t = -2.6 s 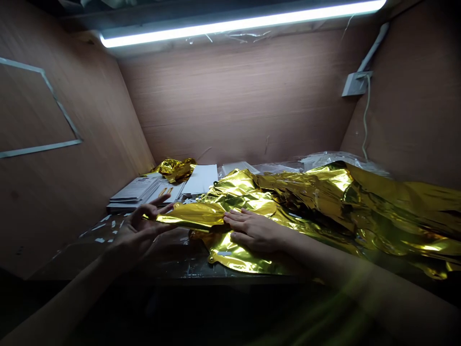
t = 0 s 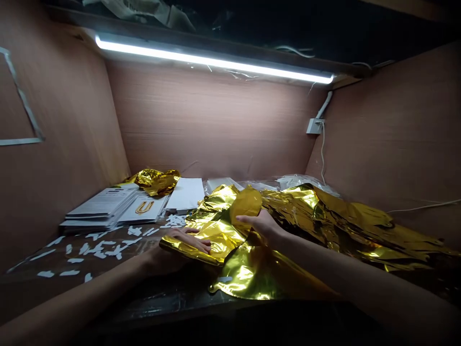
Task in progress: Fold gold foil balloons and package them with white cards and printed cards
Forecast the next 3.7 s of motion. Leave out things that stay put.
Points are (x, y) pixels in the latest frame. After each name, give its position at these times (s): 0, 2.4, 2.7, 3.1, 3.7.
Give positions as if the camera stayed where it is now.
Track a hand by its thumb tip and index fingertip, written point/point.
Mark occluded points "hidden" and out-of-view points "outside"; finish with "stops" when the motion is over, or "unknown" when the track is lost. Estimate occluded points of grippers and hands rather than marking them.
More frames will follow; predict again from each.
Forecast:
left hand: (199, 254)/(208, 257) (196, 249)/(204, 247) (195, 247)/(206, 249) (201, 259)/(210, 260) (201, 259)/(211, 259)
right hand: (237, 216)/(237, 214) (261, 178)/(266, 172) (258, 217)/(268, 214) (252, 212)/(256, 205) (238, 237)/(242, 247)

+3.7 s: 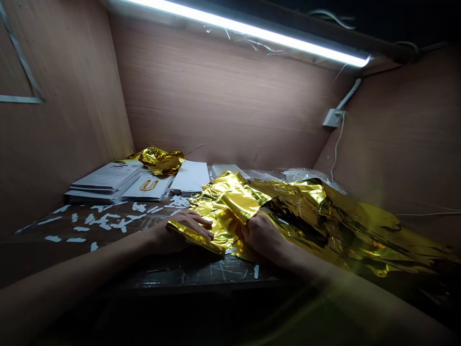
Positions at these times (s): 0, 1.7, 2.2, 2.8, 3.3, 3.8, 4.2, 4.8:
gold foil balloon: (223, 217) (220, 225) (230, 223) (229, 221) (232, 221) (232, 225) (229, 227) (217, 230)
left hand: (205, 241)/(214, 242) (203, 240)/(214, 232) (209, 245)/(219, 245) (227, 225)/(220, 215) (226, 228)/(232, 234) (223, 241)/(239, 236) (220, 244)/(237, 234) (213, 240)/(215, 248)
right hand: (241, 224)/(245, 234) (232, 229)/(228, 231) unknown

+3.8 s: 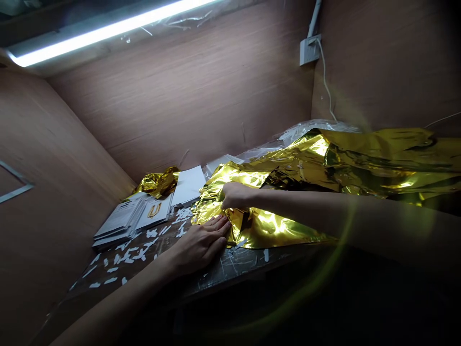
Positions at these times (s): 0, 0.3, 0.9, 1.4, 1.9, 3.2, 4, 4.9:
gold foil balloon: (232, 219) (229, 222) (219, 230) (222, 234) (224, 230) (237, 214) (238, 214) (241, 222)
white folding card with printed back: (189, 185) (189, 185) (189, 185) (189, 185) (189, 185) hidden (197, 184) (230, 209)
left hand: (225, 239)/(240, 228) (222, 244)/(237, 228) (215, 242)/(221, 248) (213, 235)/(215, 235) (213, 237)/(223, 229) unknown
right hand: (225, 211)/(225, 204) (223, 212)/(224, 208) (212, 223)/(217, 219) (229, 231)/(220, 237) (227, 224)/(216, 219) (239, 210)/(231, 207) (245, 211)/(236, 208) (246, 223)/(237, 221)

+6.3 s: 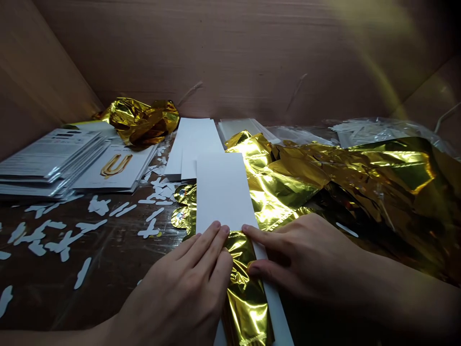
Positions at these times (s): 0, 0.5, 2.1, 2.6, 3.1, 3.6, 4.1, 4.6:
gold foil balloon: (243, 288) (237, 294) (233, 283) hidden hidden hidden hidden hidden
white folding card with printed back: (230, 231) (227, 234) (230, 228) (233, 277) (225, 278) (227, 279) (231, 201) (237, 185)
left hand: (230, 306)/(237, 251) (230, 308)/(229, 257) (240, 309)/(238, 252) (228, 321)/(232, 298) unknown
right hand: (254, 262)/(243, 234) (249, 268)/(246, 236) (250, 212)/(239, 195) unknown

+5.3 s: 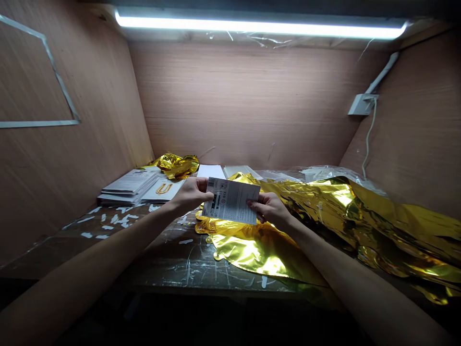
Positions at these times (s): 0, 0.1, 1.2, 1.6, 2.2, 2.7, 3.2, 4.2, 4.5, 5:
white folding card with printed back: (232, 201) (231, 202) (279, 165) (277, 166) (277, 166) (249, 180) (242, 193) (245, 184) (244, 185) (230, 182)
clear plastic sleeve: hidden hidden hidden hidden hidden (224, 151) (208, 155) (224, 176) (233, 181) (229, 181)
left hand: (213, 199)/(220, 192) (213, 199)/(220, 192) (218, 183)/(218, 189) unknown
right hand: (246, 203)/(253, 211) (246, 203)/(253, 211) (284, 171)/(286, 185) (283, 175)/(282, 185) (283, 177)/(281, 184) (258, 185)/(263, 192) (254, 195)/(259, 201) (258, 187)/(263, 196) (256, 189)/(261, 197) (249, 190)/(253, 201)

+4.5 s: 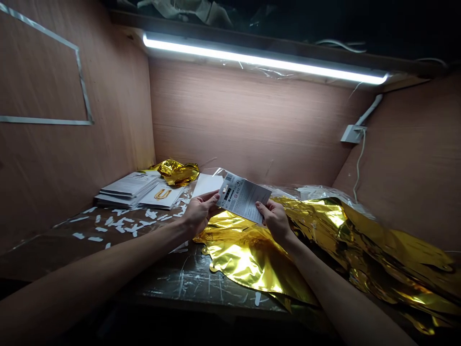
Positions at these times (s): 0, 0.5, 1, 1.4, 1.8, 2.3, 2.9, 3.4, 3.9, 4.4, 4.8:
white folding card with printed back: (244, 198) (231, 194) (225, 192) (226, 193) (228, 198) (228, 198) (227, 192) (243, 224) (240, 214) (239, 218) (237, 211)
clear plastic sleeve: (234, 192) (230, 193) (224, 192) (225, 193) (228, 198) (228, 198) (227, 192) (243, 224) (240, 214) (239, 218) (237, 211)
left hand: (220, 195)/(224, 191) (221, 197)/(223, 195) (224, 195)/(224, 193) (222, 193)/(222, 192) (212, 190)/(212, 191) (208, 189)/(210, 188) (223, 193)/(224, 191) (245, 215)/(245, 214) (237, 205)/(237, 205) (236, 207)/(238, 209) (233, 203)/(236, 206)
right hand: (256, 202)/(260, 211) (250, 203)/(252, 214) (246, 203)/(248, 216) (248, 204)/(249, 217) (250, 206)/(252, 217) (249, 207)/(251, 217) (248, 203)/(249, 214) (259, 206)/(270, 218) (311, 170)/(309, 173) (287, 190)/(290, 187) (295, 184)/(296, 184)

